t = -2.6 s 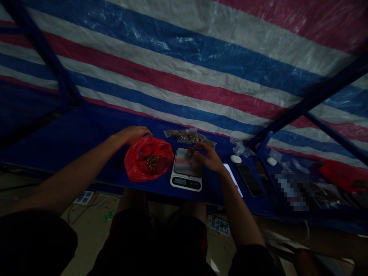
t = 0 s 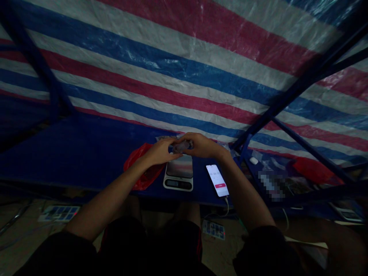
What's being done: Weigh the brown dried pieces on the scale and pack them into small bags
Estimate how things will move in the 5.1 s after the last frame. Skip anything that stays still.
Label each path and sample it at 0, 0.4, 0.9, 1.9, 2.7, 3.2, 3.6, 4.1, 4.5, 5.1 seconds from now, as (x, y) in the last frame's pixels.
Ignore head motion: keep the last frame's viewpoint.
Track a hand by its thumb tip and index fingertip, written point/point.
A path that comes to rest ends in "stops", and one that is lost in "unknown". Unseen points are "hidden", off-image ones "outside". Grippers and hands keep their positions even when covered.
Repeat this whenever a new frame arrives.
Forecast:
small clear measuring cup: (185, 145) (188, 144) hidden hidden hidden hidden (183, 157) stops
small clear zip bag: (175, 148) (173, 139) (168, 143) (166, 148) stops
left hand: (182, 154)/(182, 143) (176, 143)/(174, 136) (170, 148)/(166, 142) (146, 171)/(145, 164) (146, 167)/(148, 168) (147, 170)/(149, 169) (146, 169)/(149, 168) stops
right hand: (183, 151)/(173, 145) (188, 151)/(183, 141) (173, 158)/(172, 152) (151, 166)/(147, 168) (181, 151)/(178, 151) (183, 155)/(181, 154) (183, 155)/(179, 152) (185, 145)/(181, 145) (182, 153)/(180, 152) (177, 149)/(174, 149)

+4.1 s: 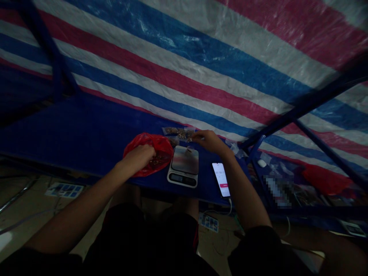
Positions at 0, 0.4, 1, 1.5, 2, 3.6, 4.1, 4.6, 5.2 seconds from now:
left hand: (150, 158)/(152, 163) (151, 158)/(154, 160) (150, 158)/(152, 162) (149, 162)/(152, 162) (151, 158)/(153, 160) (196, 148)/(199, 147) (174, 150)/(175, 150) (155, 154)/(160, 155) (132, 151)/(117, 143)
right hand: (194, 139)/(189, 139) (188, 147)/(185, 145) (184, 142)/(180, 141) (177, 141)/(176, 139) (196, 135)/(196, 134) unknown

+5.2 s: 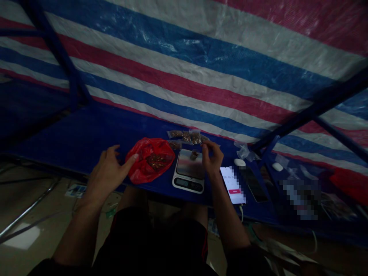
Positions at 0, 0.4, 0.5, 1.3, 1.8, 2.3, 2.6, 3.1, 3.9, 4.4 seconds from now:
left hand: (137, 155)/(124, 148) (137, 162)/(139, 149) (132, 162)/(139, 147) (151, 155)/(156, 155) (152, 161)/(151, 158) (154, 163)/(155, 160) (153, 162)/(154, 160) (153, 157)/(157, 160) (155, 154)/(160, 156) (168, 151)/(174, 153)
right hand: (203, 145)/(200, 143) (170, 148)/(166, 139) (173, 146)/(167, 139) (154, 163)/(152, 158) (159, 157)/(156, 159) (160, 160)/(156, 161) (158, 162)/(155, 160) (162, 157)/(160, 161) (195, 148)/(190, 150) (196, 153)/(191, 151)

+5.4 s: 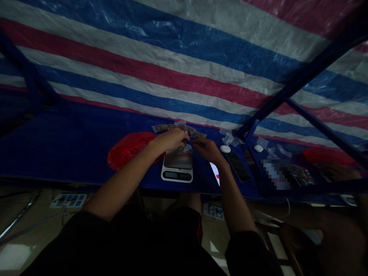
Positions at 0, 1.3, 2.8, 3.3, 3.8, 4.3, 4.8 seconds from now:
left hand: (184, 145)/(191, 143) (166, 154)/(168, 156) (124, 159)/(104, 155) (116, 161)/(115, 144) (116, 160)/(116, 141) (140, 163)/(144, 160) (142, 161)/(146, 161)
right hand: (193, 145)/(190, 144) (181, 159)/(180, 160) (209, 138)/(200, 141) (148, 156)/(142, 157) (152, 160)/(143, 164) (147, 165)/(142, 163) (150, 157)/(147, 162)

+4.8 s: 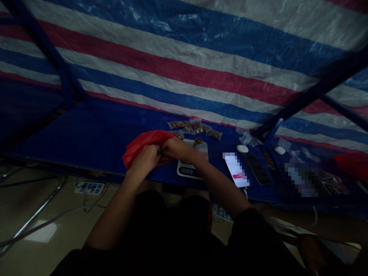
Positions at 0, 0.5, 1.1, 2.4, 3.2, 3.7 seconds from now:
left hand: (159, 155)/(162, 155) (161, 153)/(163, 154) (164, 151)/(166, 152) (201, 140)/(204, 139) (194, 150)/(193, 149) (189, 151)/(189, 154)
right hand: (166, 151)/(164, 156) (196, 135)/(192, 138) (201, 140)/(196, 144) (207, 127)/(204, 127) (201, 152)/(201, 153) (204, 139)/(202, 140)

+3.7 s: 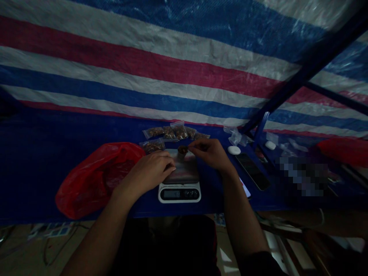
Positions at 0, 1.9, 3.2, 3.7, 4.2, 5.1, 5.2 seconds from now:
small clear zip bag: (153, 146) (153, 146) (153, 146) (153, 146) (158, 148) (152, 133) (152, 133)
left hand: (173, 167)/(173, 170) (172, 147)/(174, 147) (156, 161)/(156, 161) (137, 168)/(138, 167) (152, 153)/(166, 142) (158, 136)/(158, 121) (159, 137)/(158, 119)
right hand: (189, 149)/(187, 150) (180, 139)/(181, 147) (182, 135)/(180, 142) (186, 138)/(182, 140) (195, 152)/(185, 143) (184, 161)/(181, 148) (183, 161)/(181, 150)

